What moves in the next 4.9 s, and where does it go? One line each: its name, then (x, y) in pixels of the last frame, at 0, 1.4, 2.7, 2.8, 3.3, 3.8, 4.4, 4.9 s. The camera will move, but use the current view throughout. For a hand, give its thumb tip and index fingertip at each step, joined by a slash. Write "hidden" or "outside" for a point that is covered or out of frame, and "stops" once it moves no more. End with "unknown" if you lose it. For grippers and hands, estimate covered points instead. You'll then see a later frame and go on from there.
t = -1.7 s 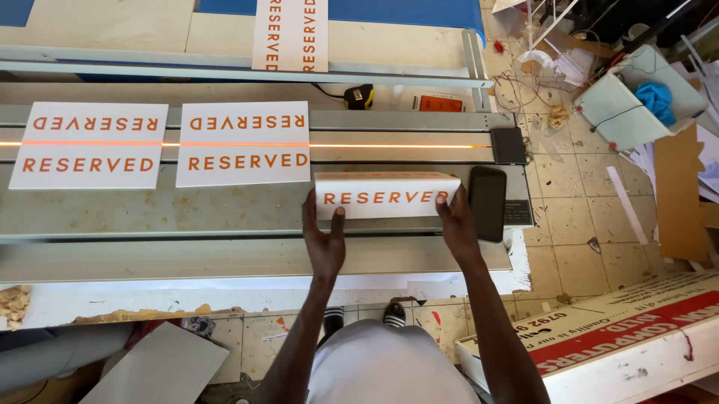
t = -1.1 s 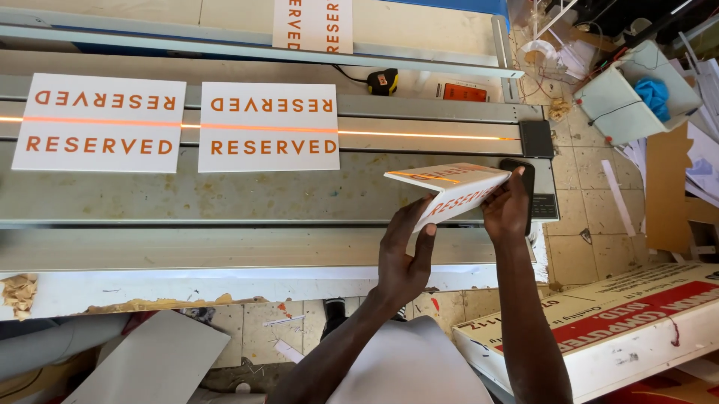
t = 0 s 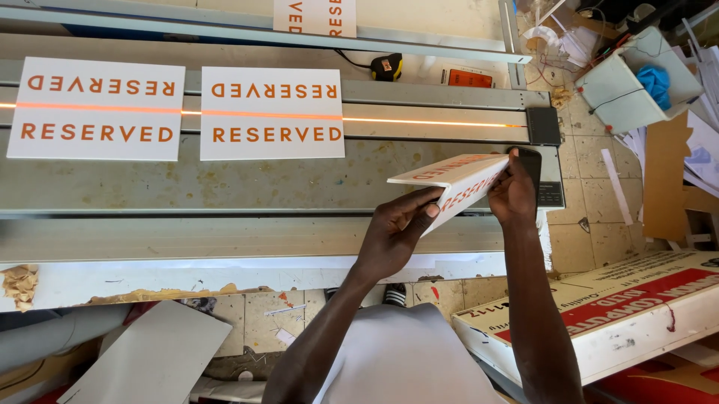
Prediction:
folded white RESERVED tent sign: (455, 186) (372, 182) outside outside outside stops
flat white RESERVED sign sheet: (315, 15) (315, 15) (315, 15) (315, 15) (315, 15) outside outside (437, 115)
left hand: (432, 210)/(443, 189) (283, 156)/(287, 161) outside outside (378, 5)/outside (289, 11)/(270, 6) outside (397, 74)/(395, 62)
right hand: (517, 153)/(498, 154) (453, 187)/(452, 165) outside outside outside (337, 29)/(344, 16) outside (499, 145)/(503, 124)

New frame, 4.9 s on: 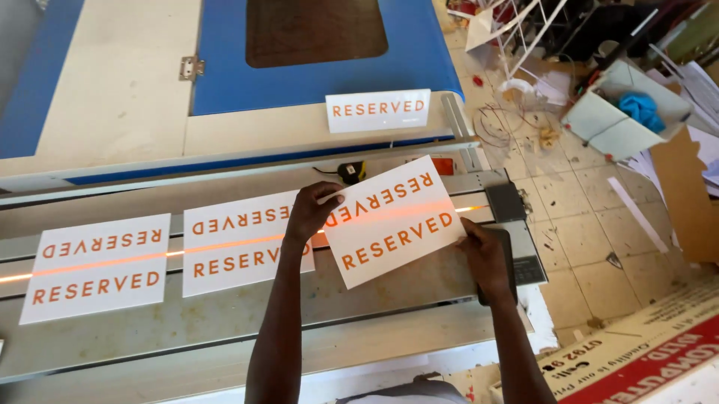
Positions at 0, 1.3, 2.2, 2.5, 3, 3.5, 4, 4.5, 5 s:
flat white RESERVED sign sheet: (392, 221) (400, 210) stops
left hand: (345, 197)/(344, 185) (364, 261)/(360, 250) (367, 264)/(366, 255) (367, 263)/(364, 255) (366, 264)/(361, 258) (367, 263)/(360, 259) (365, 258)/(355, 241) stops
right hand: (458, 238)/(458, 217) (453, 244)/(456, 229) (454, 243)/(458, 226) (453, 243)/(457, 227) (447, 246)/(452, 232) (447, 244)/(452, 230) (450, 240)/(458, 223) (450, 243)/(459, 225) (445, 244)/(452, 228)

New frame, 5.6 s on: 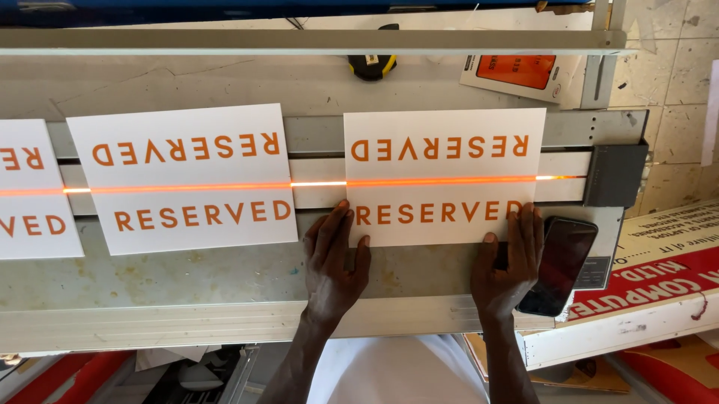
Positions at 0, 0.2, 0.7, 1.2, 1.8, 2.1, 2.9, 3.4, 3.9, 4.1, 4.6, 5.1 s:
flat white RESERVED sign sheet: (443, 178) (442, 179) (442, 180) (438, 177) (439, 175) (438, 176) (447, 182) (440, 194) stops
white RESERVED sign sheet with brown backing: (188, 183) (188, 183) (188, 183) (188, 183) (188, 183) (188, 183) (188, 183) (194, 183) (209, 170) (210, 173) (206, 175) (243, 264)
left hand: (365, 234)/(351, 213) (366, 233)/(351, 212) (366, 233)/(354, 210) (366, 234)/(349, 210) (368, 234)/(358, 212) (368, 234)/(353, 210) (368, 243)/(342, 221) (134, 272)/(85, 253) (142, 265)/(94, 235) (131, 275)/(89, 238) (98, 272)/(68, 244) outside
right hand: (492, 233)/(511, 214) (492, 233)/(511, 213) (492, 233)/(513, 214) (500, 236)/(521, 215) (503, 236)/(525, 214) (503, 239)/(529, 218) (499, 251)/(512, 232) (280, 289)/(289, 249) (257, 259)/(274, 225) (258, 258)/(270, 228) (258, 257)/(268, 228) (307, 335)/(287, 314)

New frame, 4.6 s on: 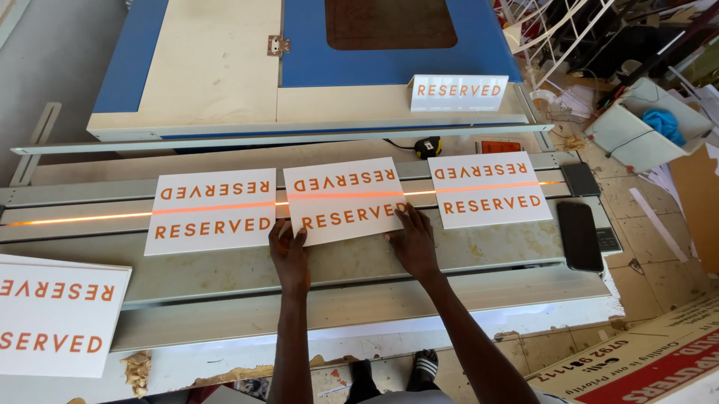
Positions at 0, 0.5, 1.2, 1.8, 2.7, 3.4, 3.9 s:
white RESERVED sign sheet with brown backing: (346, 201) (381, 236) (448, 282) (445, 273) stops
left hand: (304, 228)/(282, 219) (356, 252)/(310, 202) (443, 291)/(435, 259) (443, 278)/(433, 248) (495, 333)/(499, 292) (491, 319)/(488, 285) (488, 317)/(486, 283)
right hand: (386, 236)/(396, 210) (449, 223)/(435, 213) (501, 261)/(484, 248) (492, 264)/(481, 231) (485, 259)/(477, 227) (479, 266)/(464, 231) (466, 270)/(462, 239)

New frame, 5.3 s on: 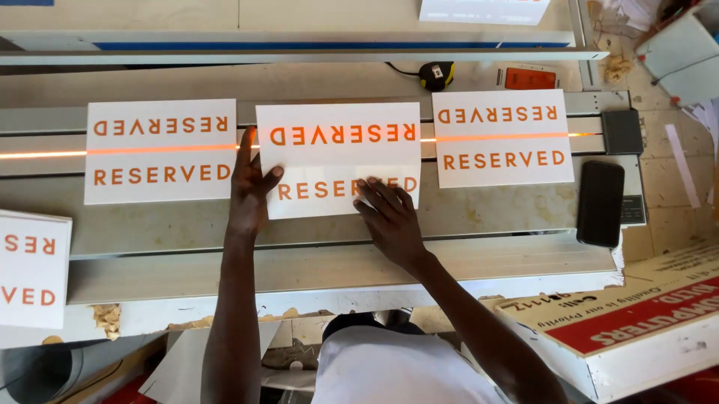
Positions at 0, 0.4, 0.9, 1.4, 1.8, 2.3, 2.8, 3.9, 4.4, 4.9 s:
white RESERVED sign sheet with brown backing: (339, 160) (330, 148) (340, 157) (337, 162) (334, 162) (335, 163) (340, 162) (331, 165) stops
left hand: (280, 168)/(250, 127) (276, 157)/(256, 121) (288, 164)/(271, 132) (280, 176)/(264, 148) (272, 168)/(263, 141) (272, 172)/(260, 147) (288, 175)/(264, 142) (332, 202)/(321, 172) (334, 200)/(327, 169) (348, 198)/(343, 171)
right hand: (361, 211)/(353, 202) (402, 175)/(409, 156) (408, 165)/(405, 167) (409, 168)/(406, 170) (410, 168)/(403, 170) (391, 167)/(402, 165) (410, 169)/(410, 162) (361, 196)/(353, 176) (346, 198)/(334, 176) (378, 196)/(364, 177)

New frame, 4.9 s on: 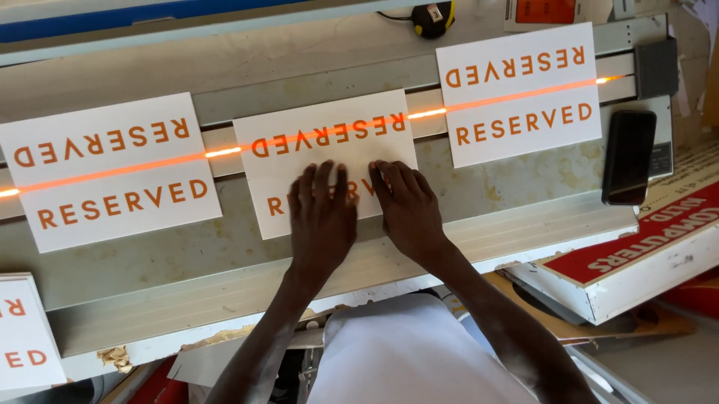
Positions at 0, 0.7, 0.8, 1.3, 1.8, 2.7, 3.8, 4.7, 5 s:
white RESERVED sign sheet with brown backing: (328, 164) (327, 162) (328, 163) (327, 139) (329, 131) (329, 133) (329, 130) (326, 125) (327, 124)
left hand: (354, 198)/(344, 168) (366, 199)/(363, 169) (342, 208)/(331, 180) (311, 204)/(264, 174) (310, 193)/(265, 164) (298, 185)/(259, 159) (301, 183)/(269, 158) stops
right hand: (389, 191)/(370, 171) (380, 198)/(371, 173) (381, 199)/(384, 169) (389, 175)/(399, 153) (392, 168)/(399, 145) (393, 167)/(400, 145) (395, 162)/(404, 137) (400, 159)/(405, 137) (401, 159)/(406, 136)

